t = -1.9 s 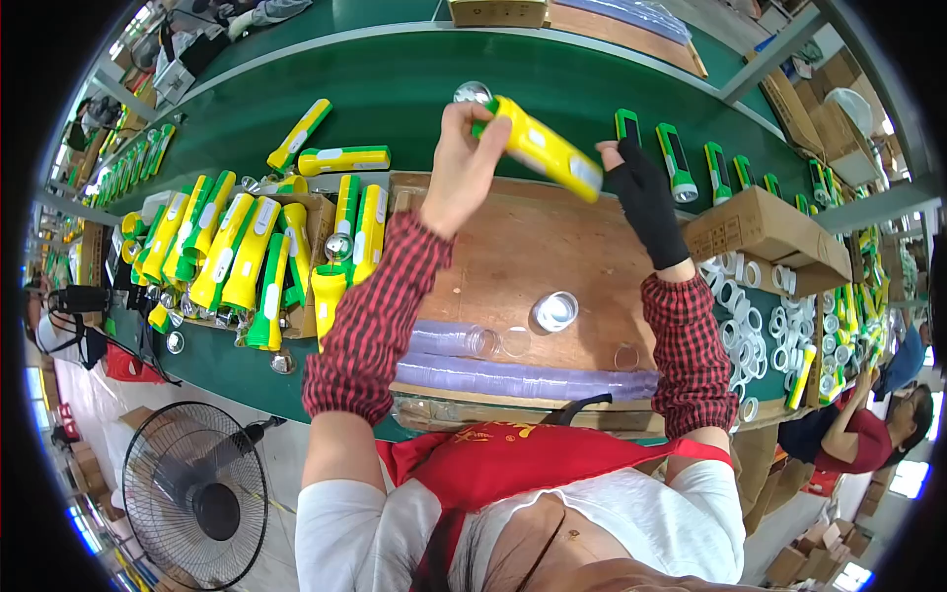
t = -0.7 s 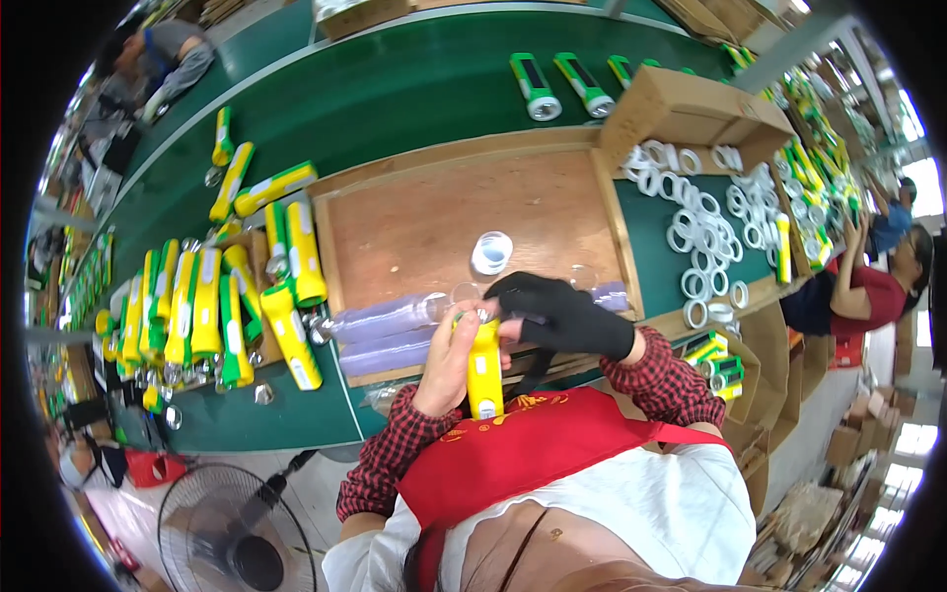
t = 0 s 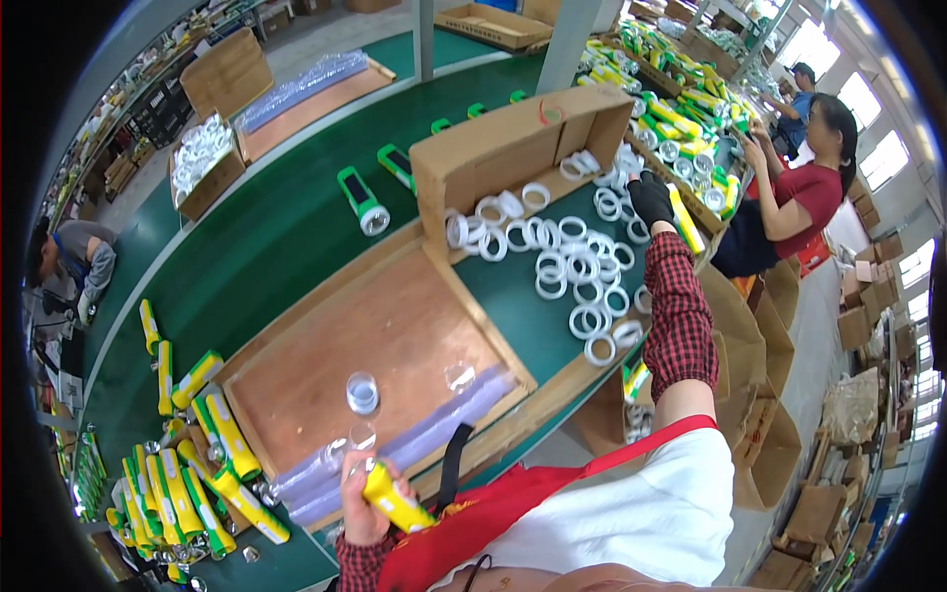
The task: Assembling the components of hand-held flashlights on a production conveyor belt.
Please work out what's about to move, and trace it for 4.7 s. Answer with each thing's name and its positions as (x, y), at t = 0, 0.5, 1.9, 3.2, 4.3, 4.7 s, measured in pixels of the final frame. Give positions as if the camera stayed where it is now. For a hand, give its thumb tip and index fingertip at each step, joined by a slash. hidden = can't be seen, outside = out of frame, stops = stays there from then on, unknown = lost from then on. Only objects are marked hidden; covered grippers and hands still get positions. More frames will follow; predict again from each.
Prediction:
yellow and green flashlight: (395, 499) (396, 477) (413, 482) (408, 513) (362, 482) (351, 516)
pile of white plastic rings: (580, 252) (563, 259) (511, 285) (533, 287) (432, 352) (432, 352)
white plastic ring: hidden hidden hidden hidden (354, 445) (329, 454)
left hand: (356, 473)/(369, 457) (338, 462)/(351, 450) (352, 458)/(369, 446) (388, 467)/(399, 451) (401, 480)/(351, 438) (379, 529)/(403, 508)
right hand: (630, 174)/(640, 176) (610, 162)/(612, 148) (602, 178)/(606, 153) (560, 222)/(555, 192) (364, 460)/(351, 435) (346, 478)/(331, 443)

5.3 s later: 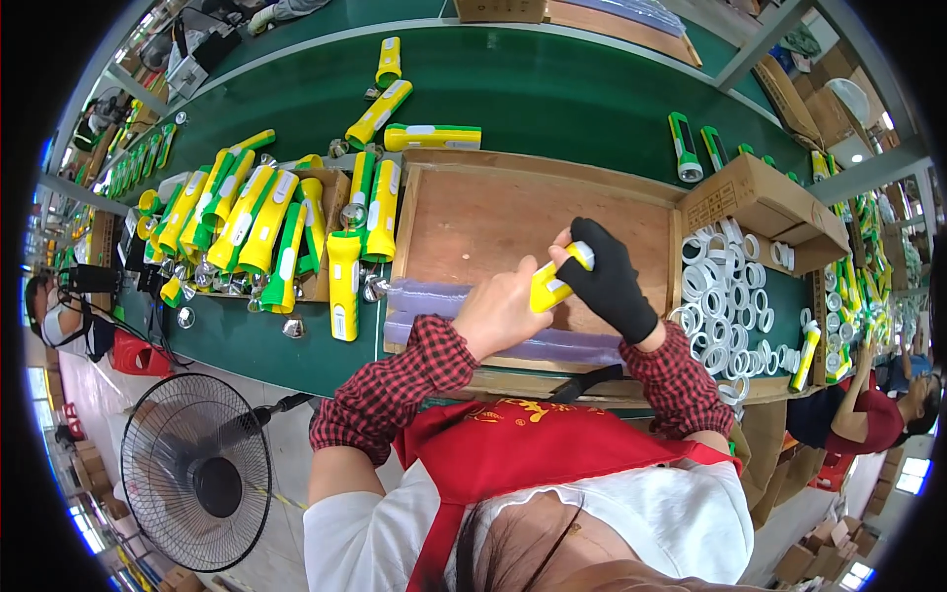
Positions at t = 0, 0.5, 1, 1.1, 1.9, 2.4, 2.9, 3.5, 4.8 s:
yellow and green flashlight: (552, 283) (561, 201) (640, 131) (642, 123) (670, 147) stops
yellow and green flashlight: (432, 138) (432, 138) (452, 128) (461, 112) (535, 356) (530, 373) (540, 376) (536, 387) (558, 301)
white plastic ring: (583, 255) (615, 189) (629, 157) (631, 158) (666, 165) stops
white plastic ring: hidden hidden hidden hidden hidden hidden hidden (571, 330) (593, 281)
left hand: (543, 310)/(525, 277) (567, 234)/(540, 208) (423, 102)/(409, 121) (451, 87)/(427, 87) (548, 310)/(564, 302) (545, 332)/(551, 326) (557, 344)/(561, 335) (561, 366)/(565, 351) (562, 321)/(548, 290)
right hand: (556, 252)/(564, 246) (588, 142)/(573, 144) (631, 155)/(629, 146) (622, 147)/(624, 137) (568, 342)/(549, 318) (553, 286)/(565, 257) (586, 346)/(588, 317) (566, 348)/(567, 307) (562, 286)/(583, 260)

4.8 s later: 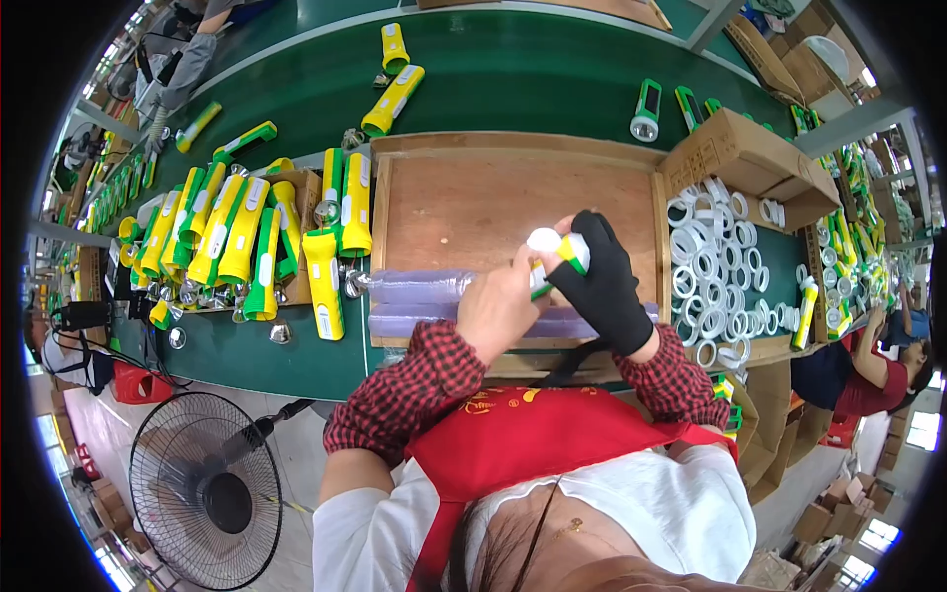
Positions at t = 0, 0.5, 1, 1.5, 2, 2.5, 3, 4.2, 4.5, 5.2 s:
yellow and green flashlight: (542, 275) (533, 225) (591, 96) (608, 104) stops
yellow and green flashlight: (392, 101) (392, 101) (404, 96) (498, 171) (527, 335) (518, 348) (531, 354) (511, 355) (507, 351) (502, 355)
white plastic ring: (577, 252) (591, 164) (595, 121) (609, 127) stops
white plastic ring: hidden hidden hidden hidden hidden hidden hidden (558, 284) (556, 285) (509, 316)
left hand: (550, 296)/(532, 265) (538, 255)/(515, 229) (390, 99)/(397, 103) (481, 124)/(457, 110) (537, 280)/(547, 272) (526, 304)/(531, 298) (546, 323)/(548, 308) (514, 324)/(531, 311) (515, 334)/(532, 319) (516, 335)/(526, 313)
right hand: (545, 259)/(564, 231) (553, 175)/(540, 191) (583, 130)/(596, 112) (552, 106)/(537, 102) (560, 305)/(534, 272) (544, 260)/(554, 225) (575, 325)/(569, 296) (561, 296)/(557, 289) (557, 296)/(550, 276) (520, 329)/(514, 312)

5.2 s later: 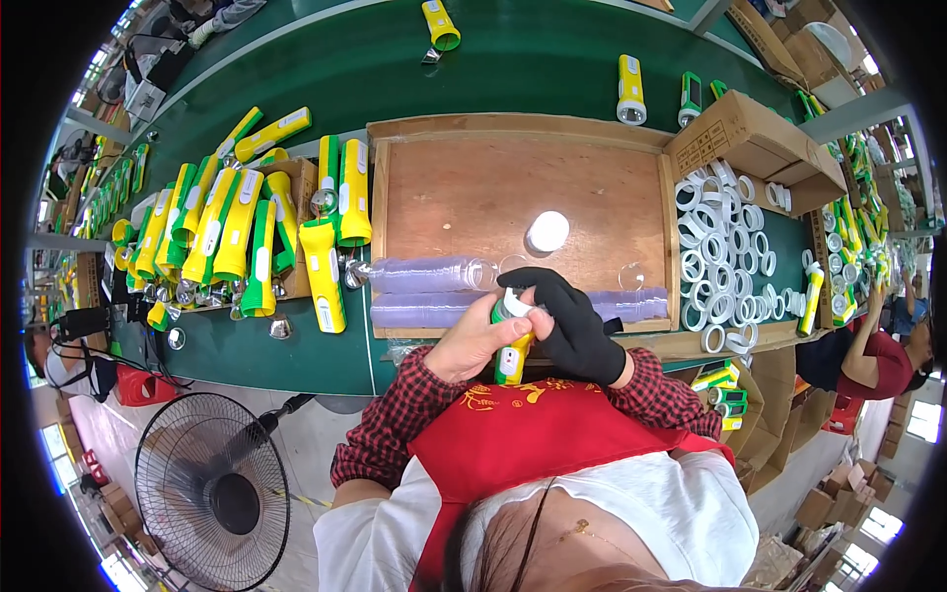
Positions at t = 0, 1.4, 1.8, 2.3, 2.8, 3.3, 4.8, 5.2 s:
yellow and green flashlight: (512, 345) (568, 264) (555, 214) (597, 75) (631, 80) stops
yellow and green flashlight: (440, 25) (440, 25) (440, 25) (457, 18) (503, 38) (542, 261) (530, 330) (551, 319)
white plastic ring: (518, 303) (600, 229) (603, 152) (603, 107) (640, 105) stops
left hand: (525, 322)/(534, 299) (550, 295)/(545, 257) (538, 247)/(527, 220) (456, 44)/(468, 24) (529, 85)/(528, 46) (549, 219)/(560, 219) (527, 284)/(536, 279) (517, 276)/(538, 281)
right hand: (530, 316)/(523, 299) (570, 246)/(579, 208) (583, 164)/(566, 177) (595, 108)/(611, 89) (575, 84)/(566, 88) (584, 198)/(579, 165) (545, 248)/(552, 210) (549, 306)/(536, 285)

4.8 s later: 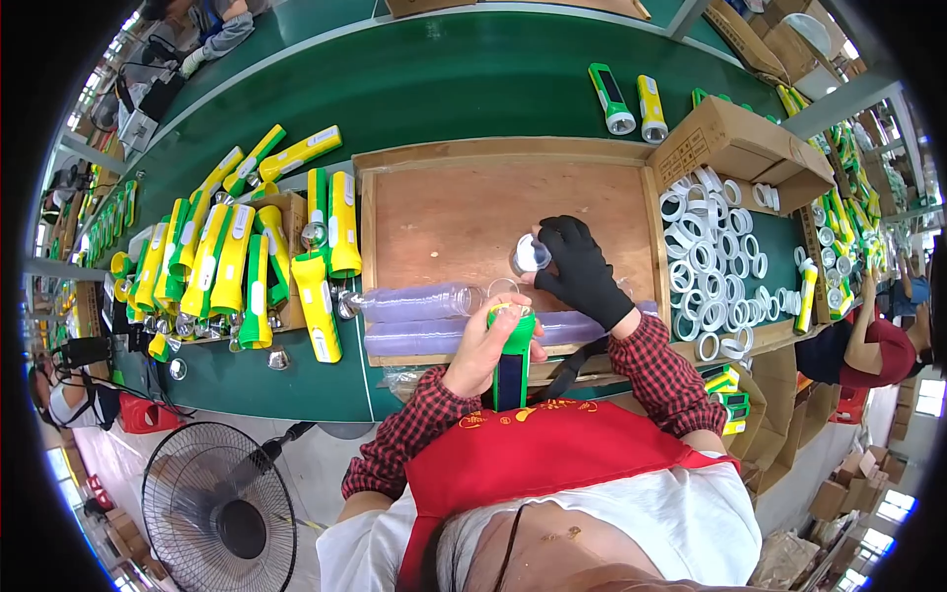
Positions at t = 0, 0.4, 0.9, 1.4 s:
yellow and green flashlight: (512, 358) (528, 348) (536, 364) (518, 388)
white plastic ring: hidden hidden (679, 274) (528, 329)
left hand: (516, 308)/(526, 302) (506, 301)/(527, 304) (524, 319)/(528, 313) (536, 344)/(545, 326)
right hand: (534, 271)/(539, 233) (539, 328)/(525, 308) (676, 291)/(681, 283) (542, 341)/(525, 315)

